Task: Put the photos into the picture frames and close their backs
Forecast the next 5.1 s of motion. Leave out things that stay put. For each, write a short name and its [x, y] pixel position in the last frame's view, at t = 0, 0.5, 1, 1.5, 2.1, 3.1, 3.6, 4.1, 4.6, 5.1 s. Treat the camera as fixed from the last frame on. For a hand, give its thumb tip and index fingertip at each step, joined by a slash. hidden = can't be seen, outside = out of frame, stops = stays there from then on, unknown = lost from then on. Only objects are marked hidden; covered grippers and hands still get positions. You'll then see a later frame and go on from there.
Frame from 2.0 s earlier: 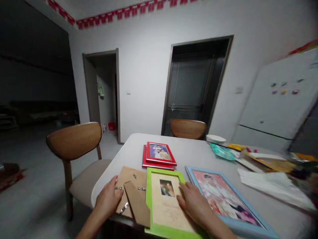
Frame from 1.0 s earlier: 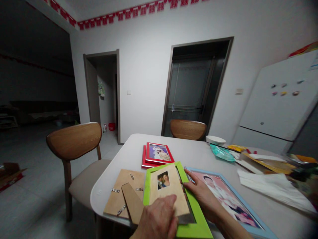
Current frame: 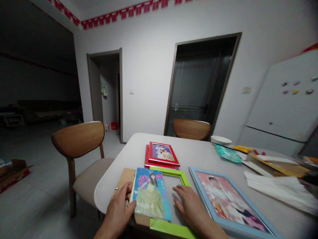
green picture frame: [171, 201] [171, 201] [171, 201] [171, 201] [171, 201] [171, 201] [171, 201] [179, 204] [175, 204] [174, 202]
photo of woman in yellow dress with cream paper insert: [151, 194] [152, 189] [154, 189] [154, 185] [163, 178] [160, 176] [185, 190] [181, 197] [178, 196] [178, 195]
left hand: [132, 200]/[131, 183] [136, 199]/[135, 181] [138, 196]/[136, 181] [143, 186]/[144, 177] [141, 178]/[150, 180] [152, 176]/[153, 170] [190, 231]/[187, 196] [172, 235]/[165, 198] outside/[164, 199] outside/[162, 197]
right hand: [177, 199]/[173, 189] [169, 193]/[163, 188] [170, 189]/[168, 181] [176, 184]/[174, 178] [181, 179]/[180, 174] [177, 193]/[173, 179] [193, 186]/[186, 178] [186, 193]/[178, 182] [183, 190]/[174, 177] [183, 189]/[174, 177]

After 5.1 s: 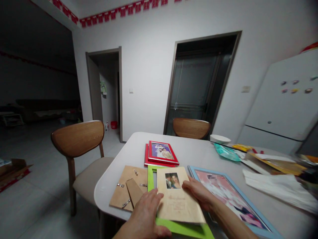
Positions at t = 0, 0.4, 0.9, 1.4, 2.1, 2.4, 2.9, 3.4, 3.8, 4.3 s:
brown backing board of green frame: [131, 189] [131, 189] [131, 189] [131, 189] [128, 190] [154, 189] [169, 194] stops
left hand: outside/[161, 196] outside/[163, 198] outside/[166, 206] outside/[166, 208] [121, 213]/[120, 192] [152, 219]/[148, 193] [173, 225]/[168, 213] [168, 235]/[166, 211] [166, 231]/[164, 209] [166, 231]/[164, 210]
right hand: [182, 188]/[173, 176] [181, 188]/[173, 179] [177, 182]/[173, 177] [176, 185]/[180, 176] [134, 204]/[128, 189] [166, 207]/[156, 192] [178, 204]/[172, 197] [175, 228]/[167, 219] [180, 190]/[179, 193] [182, 190]/[180, 194]

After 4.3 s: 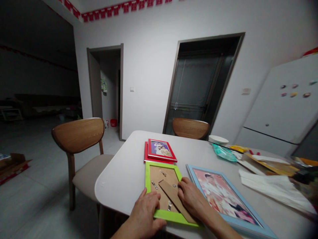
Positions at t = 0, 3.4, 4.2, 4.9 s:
green picture frame: [167, 193] hidden [236, 189] [225, 188]
photo of woman in yellow dress with cream paper insert: hidden hidden [231, 188] [224, 187]
right hand: [180, 186]/[178, 190] [202, 205]/[191, 206] [250, 193]/[235, 186] [242, 191]/[240, 184]

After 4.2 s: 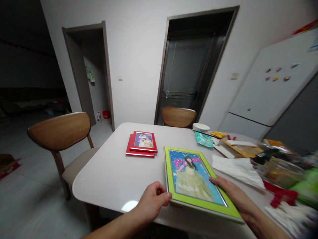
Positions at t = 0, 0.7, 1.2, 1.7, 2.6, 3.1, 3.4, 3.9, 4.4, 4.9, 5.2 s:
green picture frame: [193, 178] [194, 175] [191, 168] stops
photo of woman in yellow dress with cream paper insert: [192, 177] [194, 173] [191, 167] stops
light blue picture frame: [191, 189] [194, 184] [188, 173] [188, 174] stops
red picture frame: [144, 141] [144, 141] [144, 141] [146, 144] [144, 186] [141, 198] [140, 192] [142, 192] [141, 190] [141, 192] [141, 194]
brown backing board of red frame: hidden hidden hidden hidden [137, 187] [128, 198] [125, 194] [134, 193] [132, 192] [135, 191] [128, 195]
left hand: [170, 195]/[167, 196] [189, 204]/[178, 172] [163, 170]/[156, 152] [141, 154]/[140, 151] [128, 218]/[121, 183] [114, 234]/[116, 203] [123, 223]/[122, 197] [126, 197]/[125, 177] [123, 192]/[124, 177] stops
right hand: [207, 180]/[198, 173] [208, 175]/[209, 169] [201, 166]/[202, 161] unknown

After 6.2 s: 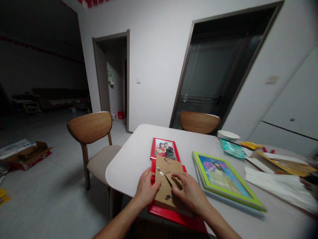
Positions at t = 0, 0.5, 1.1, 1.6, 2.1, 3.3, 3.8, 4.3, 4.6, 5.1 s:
red picture frame: [173, 190] [172, 191] [178, 186] [175, 189] [175, 191] [173, 188] stops
brown backing board of red frame: [171, 184] [136, 172] [131, 174] stops
purple wedding photo with cream paper insert: hidden [171, 189] [176, 182] [154, 175] [153, 182] [177, 185] [179, 189] [177, 187] [176, 186] [173, 188]
left hand: [158, 181]/[156, 176] [127, 165]/[125, 169] [175, 202]/[171, 181] [148, 183]/[147, 166] [139, 191]/[139, 177] [158, 183]/[153, 170] unknown
right hand: [175, 186]/[170, 177] [188, 190]/[187, 179] [192, 179]/[196, 171] [191, 186]/[193, 176] [194, 191]/[193, 184] [185, 178]/[181, 170] [187, 180]/[180, 175] [187, 177]/[184, 173] [184, 175]/[183, 171] [176, 178]/[175, 173]

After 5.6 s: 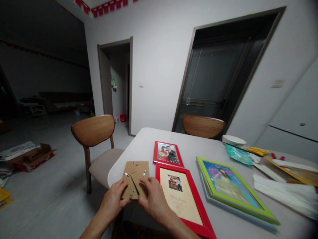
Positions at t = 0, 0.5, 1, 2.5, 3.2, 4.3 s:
red picture frame: [180, 198] [180, 198] [180, 198] [180, 198] [180, 198] [180, 186]
brown backing board of red frame: [136, 180] [178, 194] [176, 191] [175, 190] [176, 191] [178, 186]
left hand: [127, 197]/[130, 183] [175, 218]/[172, 200] [176, 230]/[171, 205] [174, 227]/[170, 208] [174, 227]/[169, 200] [176, 221]/[176, 200]
right hand: [143, 196]/[141, 181] [196, 215]/[189, 202] [189, 209]/[184, 199] [182, 217]/[173, 216] [166, 185]/[162, 188] [190, 164]/[187, 163]

